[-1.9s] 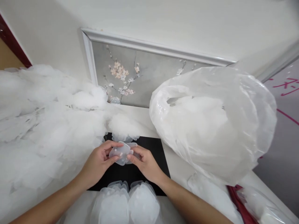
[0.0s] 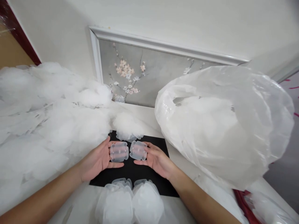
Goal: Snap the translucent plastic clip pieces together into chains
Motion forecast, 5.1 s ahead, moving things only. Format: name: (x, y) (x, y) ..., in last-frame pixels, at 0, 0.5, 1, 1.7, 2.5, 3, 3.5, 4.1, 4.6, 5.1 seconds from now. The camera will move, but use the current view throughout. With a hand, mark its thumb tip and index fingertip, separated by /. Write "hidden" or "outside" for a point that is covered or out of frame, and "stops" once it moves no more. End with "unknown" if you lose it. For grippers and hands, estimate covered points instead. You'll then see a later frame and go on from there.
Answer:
translucent plastic clip piece: (119, 151) (118, 159) (116, 161) hidden hidden hidden hidden hidden hidden hidden
translucent plastic clip piece: (138, 151) (135, 157) (132, 158) hidden hidden hidden hidden hidden hidden hidden
stack of translucent clip pieces: (116, 202) (116, 202) (116, 202) (118, 207) (173, 138) hidden hidden hidden hidden hidden
stack of translucent clip pieces: (148, 202) (148, 202) (148, 202) (149, 212) (221, 143) hidden hidden hidden hidden hidden
translucent plastic clip piece: hidden hidden hidden hidden hidden hidden hidden (120, 138) (112, 144) (117, 157)
translucent plastic clip piece: hidden hidden hidden hidden hidden hidden hidden hidden (139, 129) (134, 158)
left hand: (112, 136)/(124, 143) (120, 153)/(123, 142) (121, 152)/(121, 145) (125, 205)/(135, 182) (199, 128)/(178, 116) (200, 82)/(196, 79) (121, 129)/(122, 122) (125, 133)/(122, 133) (113, 139)/(112, 140) (116, 143)/(122, 147)
right hand: (145, 146)/(142, 145) (140, 153)/(140, 148) (139, 158)/(133, 158) (149, 196)/(144, 208) (226, 136)/(215, 122) (225, 102)/(224, 95) (127, 140)/(128, 125) (135, 129)/(133, 127) (135, 127)/(136, 128) (137, 149)/(132, 148)

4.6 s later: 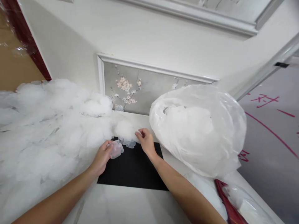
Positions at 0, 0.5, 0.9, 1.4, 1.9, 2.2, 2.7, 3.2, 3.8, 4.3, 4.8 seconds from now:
translucent plastic clip piece: (116, 149) (120, 161) (120, 160) (121, 160) (121, 159) (121, 159) (121, 160) (122, 177) (122, 174) stops
translucent plastic clip piece: (138, 135) (135, 161) (136, 157) (139, 160) (139, 158) (138, 158) (138, 157) (139, 173) stops
translucent plastic clip piece: hidden hidden hidden hidden hidden hidden hidden hidden (124, 141) (129, 142) (122, 153)
translucent plastic clip piece: hidden hidden hidden hidden hidden hidden hidden hidden (141, 144) (141, 152) (139, 152)
left hand: (118, 144)/(116, 145) (121, 147)/(125, 151) (120, 146)/(125, 149) (120, 146)/(125, 149) (120, 146)/(125, 148) (120, 146)/(126, 149) (121, 146)/(126, 149) (127, 163)/(131, 168) (127, 143)/(128, 144) (129, 142)/(131, 142) (121, 140)/(124, 142)
right hand: (135, 134)/(136, 135) (138, 152)/(133, 152) (142, 157)/(137, 156) (141, 150)/(137, 153) (147, 143)/(137, 149) (146, 144)/(138, 148) (144, 146)/(139, 149) (141, 152)/(138, 156) (143, 138)/(146, 142) (145, 146)/(142, 146) (143, 149)/(139, 145)

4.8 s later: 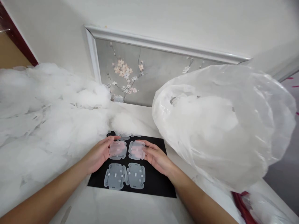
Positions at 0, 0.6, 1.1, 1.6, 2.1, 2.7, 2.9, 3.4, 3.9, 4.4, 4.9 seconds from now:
translucent plastic clip piece: (118, 150) (118, 151) (117, 153) (119, 160) (114, 179) stops
translucent plastic clip piece: (136, 150) (136, 149) (137, 156) (135, 162) (135, 180) stops
translucent plastic clip piece: hidden hidden hidden hidden hidden (136, 148) (136, 148) (135, 158) (143, 155) (135, 150) (134, 150)
left hand: (116, 136)/(120, 138) (122, 153)/(122, 138) (114, 154)/(120, 147) (114, 161)/(115, 165) (117, 138)/(121, 132) (111, 152)/(117, 159) (110, 154)/(120, 146) (112, 155)/(120, 148) (111, 156)/(118, 152) (112, 156)/(120, 141) (112, 156)/(120, 141)
right hand: (142, 147)/(137, 142) (139, 157)/(137, 142) (142, 154)/(136, 146) (138, 161)/(136, 163) (137, 141)/(132, 136) (145, 156)/(141, 157) (147, 155)/(142, 149) (142, 152)/(141, 156) (144, 149)/(144, 146) (142, 156)/(137, 146) (140, 154)/(136, 153)

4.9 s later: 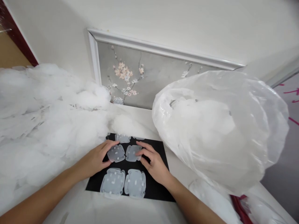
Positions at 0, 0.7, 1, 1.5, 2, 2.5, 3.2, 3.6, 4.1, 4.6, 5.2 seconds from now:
translucent plastic clip piece: (116, 153) (116, 154) (117, 151) (116, 153) (116, 153) (116, 154) (116, 155) (114, 184) stops
translucent plastic clip piece: (134, 153) (140, 152) (139, 152) (138, 155) (138, 155) (138, 155) (138, 155) (136, 186) stops
left hand: (112, 158)/(120, 144) (112, 158)/(120, 144) (116, 151)/(117, 155) (111, 138)/(119, 142) (110, 138)/(120, 142) (110, 138)/(120, 142) (109, 138)/(121, 144) (108, 196)/(117, 199) (120, 140)/(121, 144) (116, 154)/(120, 152) (114, 162)/(120, 160)
right hand: (140, 157)/(136, 155) (147, 156)/(139, 149) (142, 150)/(141, 151) (148, 143)/(139, 147) (148, 143)/(139, 147) (148, 144)/(139, 147) (149, 143)/(138, 148) (144, 169)/(138, 177) (142, 137)/(140, 140) (139, 164)/(139, 150) (139, 163)/(139, 151)

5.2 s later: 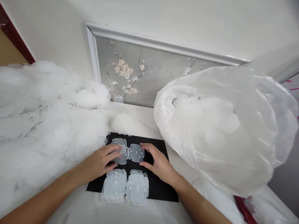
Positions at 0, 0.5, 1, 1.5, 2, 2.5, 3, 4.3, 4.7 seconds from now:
translucent plastic clip piece: (120, 152) (120, 152) (115, 151) (119, 149) (118, 150) (118, 150) (124, 151) (113, 185) (114, 183)
translucent plastic clip piece: (136, 153) (136, 153) (141, 153) (141, 153) (141, 153) (139, 156) (129, 151) hidden hidden
large white plastic bag of clip pieces: (223, 129) (223, 129) (223, 129) (223, 129) (223, 129) (223, 129) (223, 129) (223, 129) (215, 121)
left hand: (115, 162)/(121, 160) (115, 161)/(121, 146) (113, 140)/(109, 150) (115, 138)/(121, 140) (111, 136)/(121, 140) (112, 138)/(120, 140) (120, 133)/(131, 139) (106, 192)/(116, 189) (127, 148)/(132, 150)
right hand: (140, 163)/(140, 151) (140, 162)/(139, 153) (149, 144)/(150, 149) (148, 144)/(147, 147) (146, 148)/(143, 146) (147, 153)/(143, 152) (134, 156)/(126, 154) (136, 149)/(125, 147) (171, 117)/(166, 105)

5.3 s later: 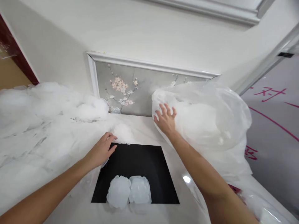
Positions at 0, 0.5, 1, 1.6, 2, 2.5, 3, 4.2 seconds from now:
translucent plastic clip piece: hidden (120, 146) (120, 152) (122, 154) (123, 153) (120, 154) (124, 157) hidden
translucent plastic clip piece: hidden (134, 143) (138, 154) (139, 154) (139, 151) (138, 154) (137, 153) hidden
left hand: (117, 145)/(118, 142) (121, 141)/(119, 140) (116, 144)/(122, 145) (117, 143)/(124, 143) (122, 154)/(123, 145) (118, 146)/(119, 149) (130, 159)/(128, 148) unknown
right hand: (155, 116)/(155, 114) (140, 144)/(137, 144) (146, 160)/(140, 148) (145, 159)/(140, 145) (142, 150)/(142, 153) (146, 145)/(140, 147) (141, 154)/(140, 148) (130, 157)/(138, 155)

